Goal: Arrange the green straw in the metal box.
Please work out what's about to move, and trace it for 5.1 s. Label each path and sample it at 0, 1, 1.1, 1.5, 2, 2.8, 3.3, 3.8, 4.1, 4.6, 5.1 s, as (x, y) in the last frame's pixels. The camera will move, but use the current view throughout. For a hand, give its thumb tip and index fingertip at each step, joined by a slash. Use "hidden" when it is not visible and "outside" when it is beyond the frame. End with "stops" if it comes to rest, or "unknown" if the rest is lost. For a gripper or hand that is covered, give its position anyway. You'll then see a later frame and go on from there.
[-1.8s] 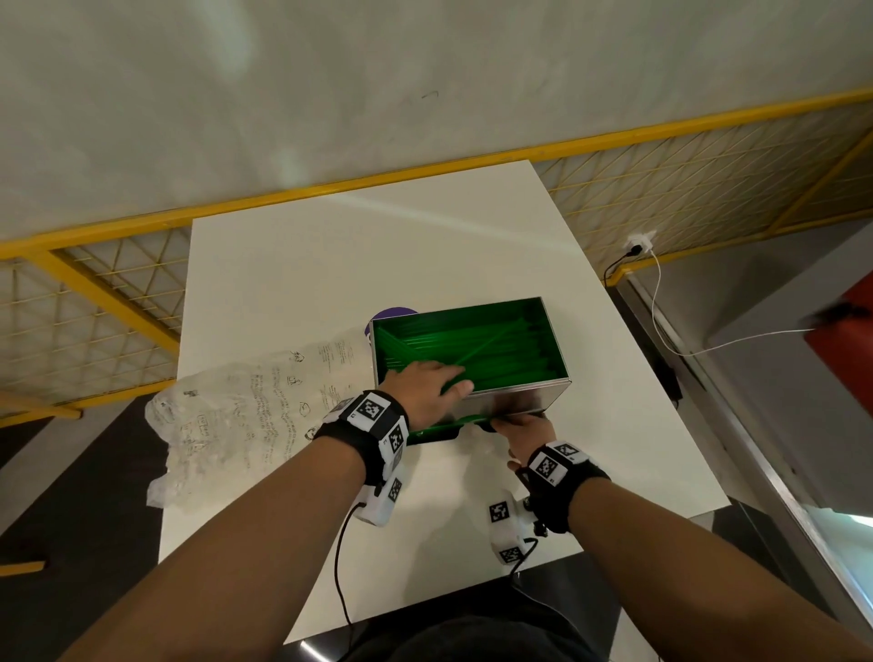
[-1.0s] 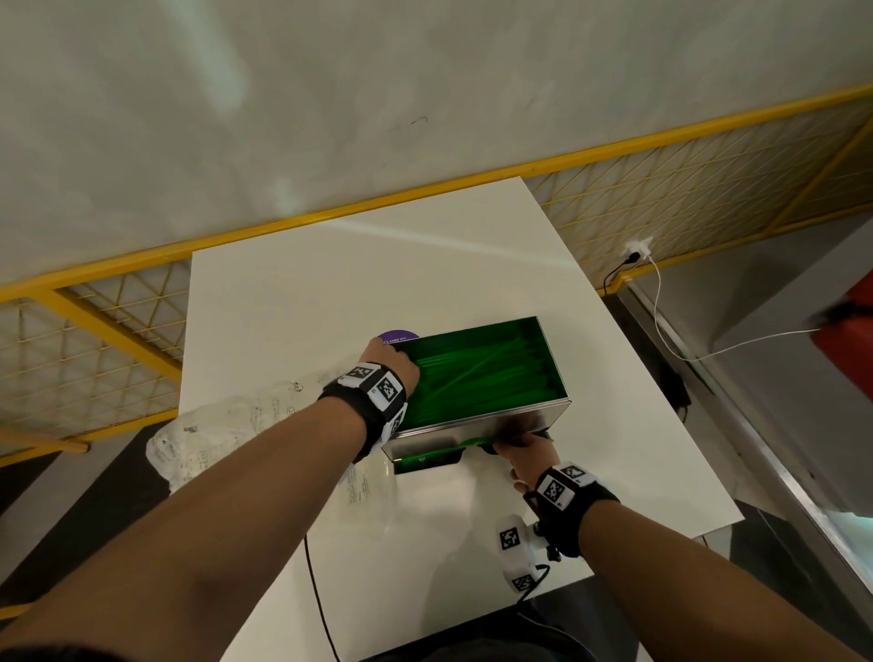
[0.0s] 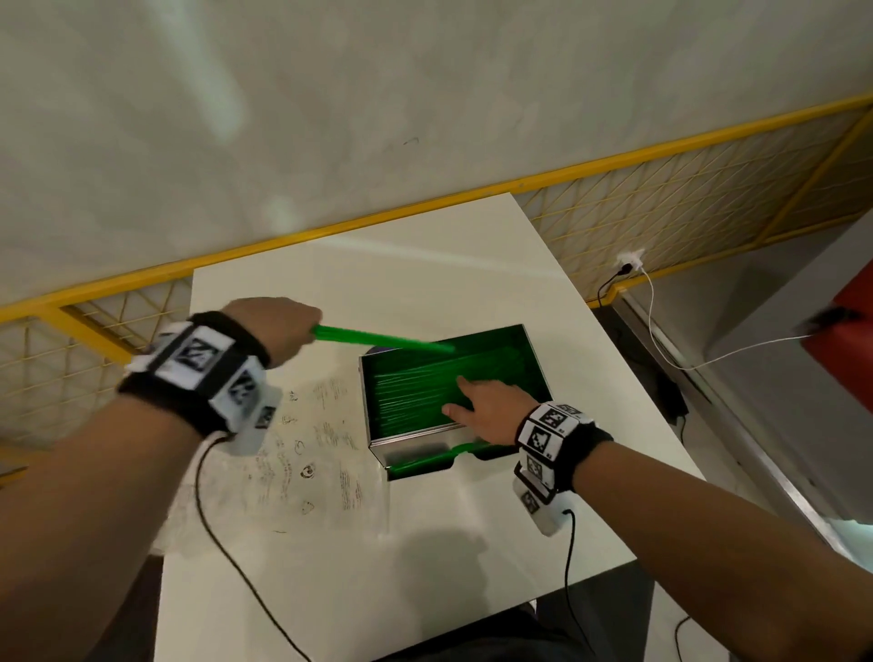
left hand: (312, 328)/(305, 335) (385, 392)/(391, 373) (411, 399)/(415, 374) (403, 405)/(413, 389) (422, 405)/(422, 390) (428, 410)/(409, 416) (445, 401)/(422, 403) (437, 401)/(415, 384) (432, 402)/(414, 377) (442, 401)/(431, 387) (447, 400)/(421, 381)
right hand: (445, 407)/(459, 375) (489, 383)/(477, 350) (487, 390)/(469, 343) (497, 381)/(469, 378) (463, 396)/(459, 378) (475, 402)/(463, 372) (464, 401)/(476, 378) (461, 395)/(477, 369) (468, 394)/(475, 357) (467, 396)/(475, 379) (470, 395)/(472, 369)

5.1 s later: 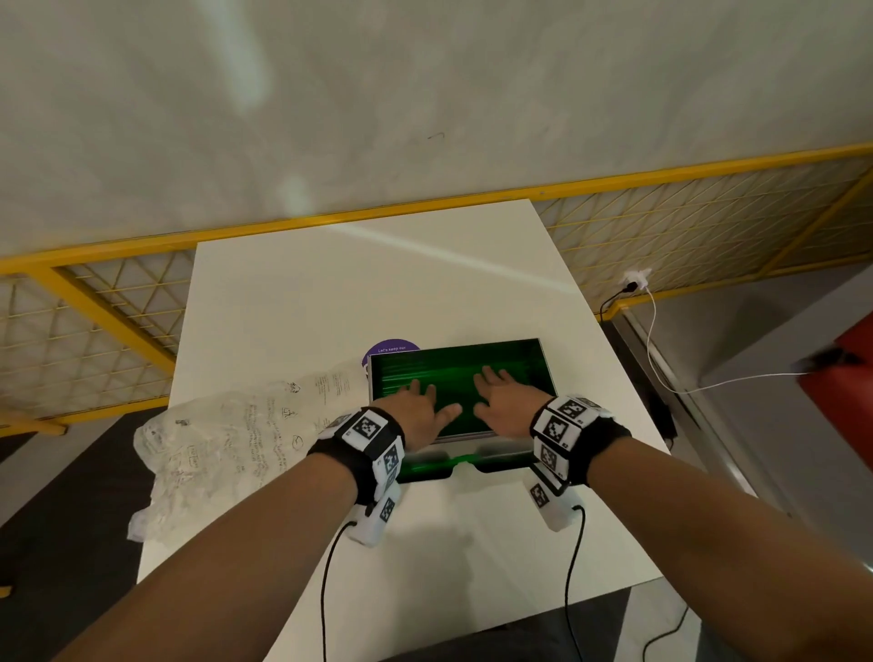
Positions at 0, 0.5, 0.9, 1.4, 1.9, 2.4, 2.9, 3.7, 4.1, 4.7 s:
left hand: (456, 409)/(429, 385) (452, 405)/(426, 404) (428, 417)/(431, 392) (425, 413)/(433, 394) (426, 413)/(433, 395) (426, 413)/(434, 397) (426, 414)/(431, 395) (446, 415)/(420, 410) (430, 409)/(415, 406) (434, 413)/(421, 409)
right hand: (478, 406)/(481, 378) (480, 397)/(483, 381) (474, 506)/(459, 471) (465, 491)/(456, 461) (442, 512)/(416, 460) (418, 512)/(405, 458) (425, 485)/(409, 467) (478, 411)/(493, 386) (484, 404)/(489, 370) (478, 407)/(487, 381)

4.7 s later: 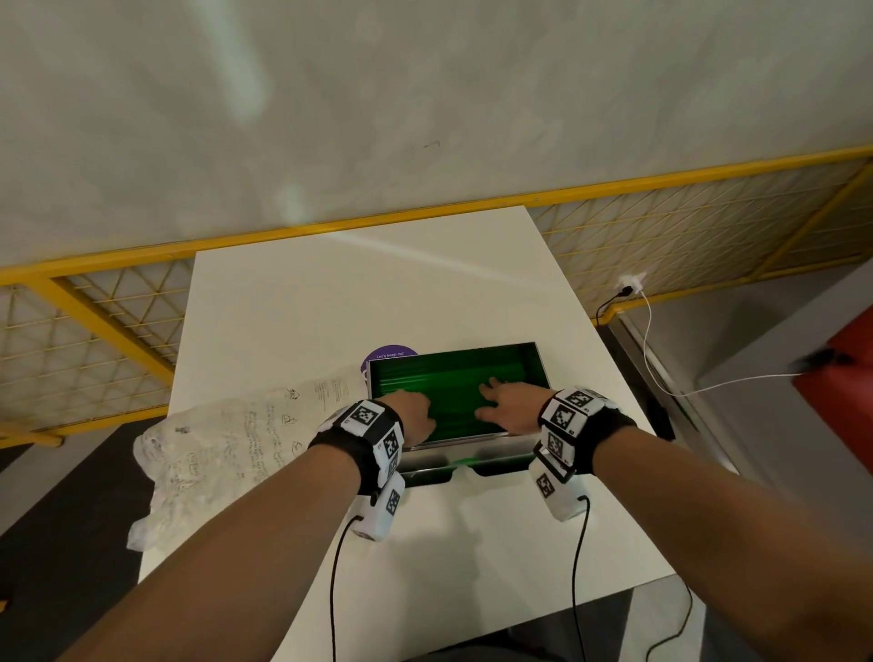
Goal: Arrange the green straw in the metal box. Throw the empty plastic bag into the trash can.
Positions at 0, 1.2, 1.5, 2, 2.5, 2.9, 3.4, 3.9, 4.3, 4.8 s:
clear printed plastic bag: (243, 450) (264, 468) (259, 473) (257, 478) (251, 503) (250, 508) (209, 424) (257, 486) (304, 506) (447, 625)
left hand: (433, 417)/(420, 413) (305, 464)/(264, 388) (309, 512)/(278, 421) (303, 512)/(274, 442) (297, 555)/(260, 473) (231, 525)/(230, 511) (216, 516)/(220, 460) (302, 490)/(310, 445) unknown
right hand: (477, 411)/(485, 385) (458, 417)/(458, 403) (398, 448)/(404, 444) (398, 437)/(407, 429) (410, 426)/(425, 407) (381, 512)/(354, 453) (322, 477)/(297, 429) (291, 559)/(290, 491) (338, 580)/(349, 438) (439, 624)/(483, 466)

